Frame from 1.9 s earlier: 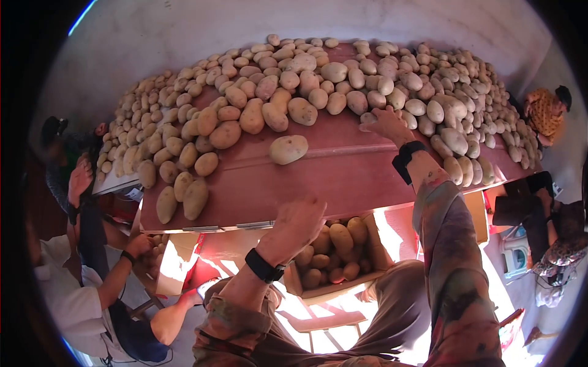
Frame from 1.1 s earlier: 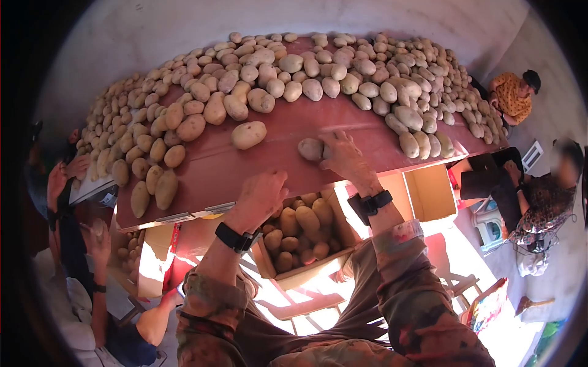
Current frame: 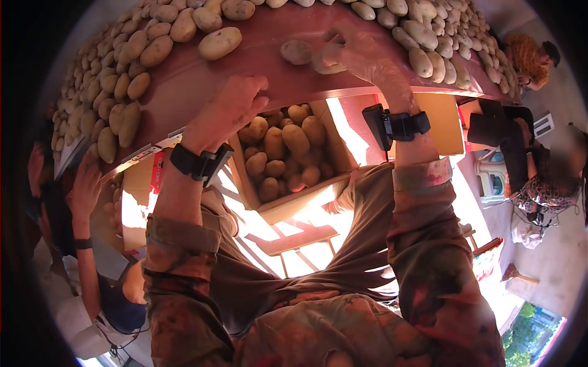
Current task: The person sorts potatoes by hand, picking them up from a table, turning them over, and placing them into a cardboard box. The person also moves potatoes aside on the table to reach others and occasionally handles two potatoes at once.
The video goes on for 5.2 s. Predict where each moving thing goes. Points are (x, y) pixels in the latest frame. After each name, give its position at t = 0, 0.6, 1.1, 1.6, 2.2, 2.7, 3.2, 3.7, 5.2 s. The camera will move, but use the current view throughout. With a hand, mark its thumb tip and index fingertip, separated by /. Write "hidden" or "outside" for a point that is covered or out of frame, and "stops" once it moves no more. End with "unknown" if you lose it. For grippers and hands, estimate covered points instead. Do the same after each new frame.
round greyish potato: (296, 52) (296, 52) (291, 54) (294, 80) (297, 112) hidden hidden hidden hidden
small oval tan potato: (328, 61) (321, 141) hidden hidden hidden hidden hidden hidden hidden
large oblong potato with a dark spot: (220, 43) (220, 43) (220, 43) (220, 43) (220, 43) (220, 43) (220, 43) hidden (270, 149)
left hand: (263, 101)/(260, 93) (262, 96)/(261, 89) (266, 100)/(265, 91) (263, 102)/(261, 91) (251, 96)/(251, 90) (256, 94)/(254, 87) (211, 60)/(225, 56) (168, 59)/(183, 51) (201, 59)/(213, 56)
right hand: (327, 61)/(328, 44) (313, 130)/(315, 123) (286, 61)/(288, 57) (294, 60)/(283, 45) (302, 122)/(292, 117) (285, 141)/(278, 128) (261, 76)/(258, 69) (215, 55)/(205, 43) (264, 155)/(252, 138)

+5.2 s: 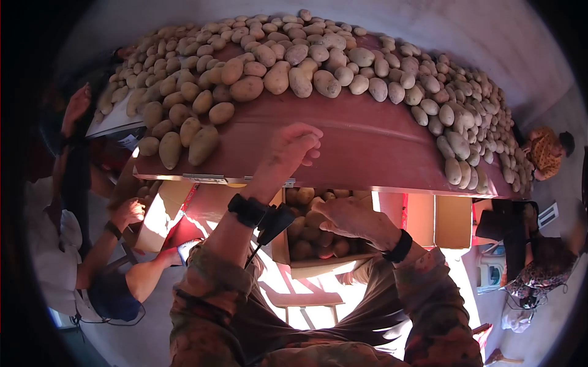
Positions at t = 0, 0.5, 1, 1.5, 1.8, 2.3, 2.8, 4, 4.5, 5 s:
large pinkish potato: (246, 88) (246, 88) (246, 88) (246, 88) (246, 88) (246, 88) (252, 93) (292, 126) (294, 127) (297, 128)
long yellowish potato: hidden hidden hidden hidden hidden hidden hidden (305, 107) (288, 95) (288, 95)
left hand: (314, 134)/(321, 134) (313, 152)/(316, 152) (310, 153)/(312, 149) (264, 92)/(252, 62) (264, 79)/(256, 50) (261, 80)/(259, 63) (256, 79)/(253, 66) (312, 116)/(313, 97) (311, 147)/(323, 132) (333, 187)/(329, 184)
right hand: (324, 225)/(318, 208) (337, 187)/(338, 158) (331, 192)/(332, 150) (330, 190)/(334, 150) (330, 189)/(333, 149) (331, 188)/(334, 149) (331, 187)/(332, 150) (330, 189)/(332, 149) (333, 183)/(332, 151) (333, 190)/(333, 149)

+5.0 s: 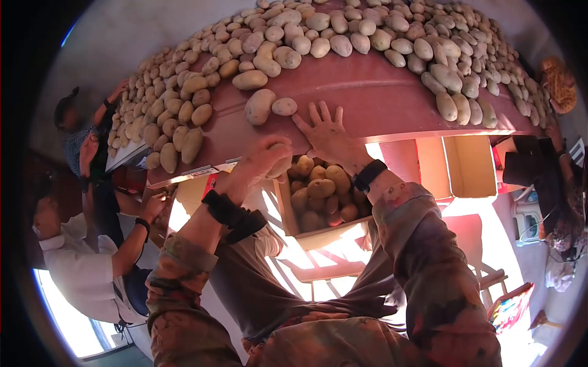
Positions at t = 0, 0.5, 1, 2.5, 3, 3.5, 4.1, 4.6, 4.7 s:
medium tan potato: (278, 163) (309, 168) (303, 163) hidden hidden hidden hidden hidden hidden
small pale oval potato: (284, 106) (284, 106) (284, 106) (339, 182) hidden hidden hidden hidden hidden
large pinkish potato: (259, 106) (259, 106) (259, 106) (259, 106) (265, 103) (271, 114) (318, 192) (308, 220) (308, 220)
left hand: (290, 148)/(292, 147) (314, 171)/(311, 166) (277, 124)/(277, 114) (340, 190)/(342, 182) (269, 102)/(267, 96) (274, 127)/(269, 99) (308, 205)/(319, 179) (311, 175)/(313, 165) (307, 166)/(309, 155)
right hand: (311, 153)/(298, 115) (311, 154)/(298, 115) (311, 152)/(297, 115) (317, 129)/(307, 113) (316, 127)/(308, 113) (317, 132)/(307, 115) (315, 130)/(306, 113) (306, 129)/(304, 109) (304, 127)/(303, 108)

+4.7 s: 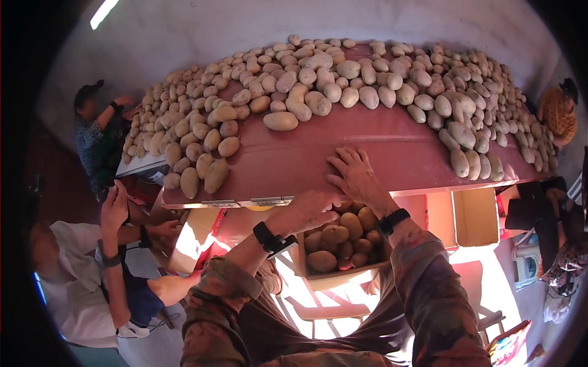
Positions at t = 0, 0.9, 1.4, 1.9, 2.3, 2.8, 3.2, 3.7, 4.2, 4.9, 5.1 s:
long yellowish potato: (280, 121) (286, 120) (284, 131) (270, 149) (303, 159) (310, 158) (323, 218) (321, 221) stops
large oval tan potato: (299, 109) (299, 109) (304, 118) (297, 129) (291, 136) (284, 146) (279, 155) stops
left hand: (332, 216)/(334, 205) (293, 126)/(291, 92) (305, 130)/(301, 109) (296, 142)/(285, 130) (305, 173)/(305, 151) (311, 170)/(312, 147) (334, 213)/(335, 220) (319, 233)/(317, 231) (295, 150)/(302, 143) (242, 146)/(246, 139) (235, 148)/(240, 142)

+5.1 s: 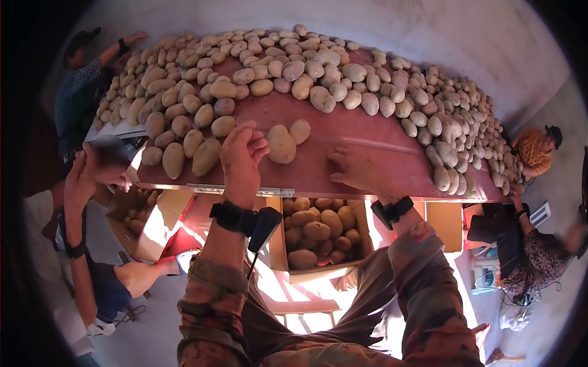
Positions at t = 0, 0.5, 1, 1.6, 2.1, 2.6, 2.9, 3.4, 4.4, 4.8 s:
large oval tan potato: (280, 144) (280, 144) (301, 155) (327, 170) (324, 192) (310, 232) (316, 229) hidden hidden hidden
small pinkish oval potato: (300, 131) (300, 131) (300, 131) (300, 131) (300, 131) (300, 131) (300, 131) (300, 131) (294, 124) (317, 151)
left hand: (246, 129)/(251, 123) (245, 126)/(250, 119) (242, 123)/(249, 116) (259, 125)/(265, 118) (273, 127)/(277, 120) (278, 128)/(283, 122) (277, 127)/(283, 121) (278, 129)/(284, 124) (285, 129)/(291, 125) (278, 129)/(285, 123)
right hand: (335, 176)/(333, 158) (287, 146)/(293, 134) (272, 150)/(267, 136) (324, 165)/(319, 160) (322, 194)/(315, 182) (306, 239)/(302, 229) (298, 222)/(295, 207) (305, 220)/(303, 214) (292, 138)/(286, 129) (318, 155)/(310, 146)

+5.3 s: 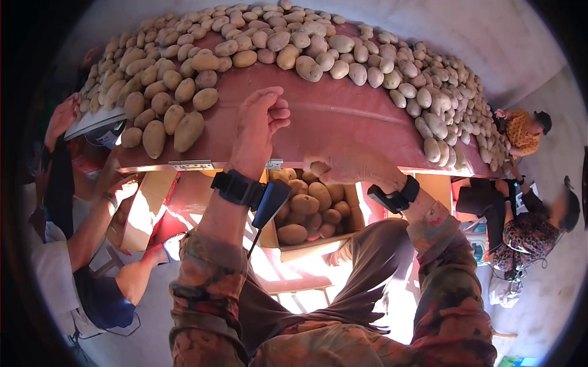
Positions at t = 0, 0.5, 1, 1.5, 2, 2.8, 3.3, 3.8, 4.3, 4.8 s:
small pinkish oval potato: (319, 168) (315, 191) hidden hidden hidden hidden hidden hidden hidden hidden
blemished oval potato: (309, 69) (309, 69) (309, 69) (309, 69) (307, 66) (312, 95) (326, 122) (324, 118) (321, 125) (345, 143)
greyish oval potato: hidden hidden hidden hidden hidden (325, 79) (334, 103) (331, 106) stops
left hand: (270, 95)/(279, 89) (273, 95)/(280, 91) (281, 98)/(288, 95) (282, 100)/(289, 97) (286, 103)/(293, 101) (300, 111)/(307, 110) (309, 124)/(305, 117) (324, 123)/(318, 117) (335, 137)/(333, 128) (335, 129)/(331, 130)
right hand: (327, 180)/(313, 171) (324, 197)/(326, 194) (321, 145)/(318, 131) (312, 85)/(324, 57) (301, 76)/(315, 59) (319, 114)/(320, 91) (329, 142)/(334, 109) (326, 119)/(325, 109) (318, 126)/(322, 114) (342, 142)/(335, 132)

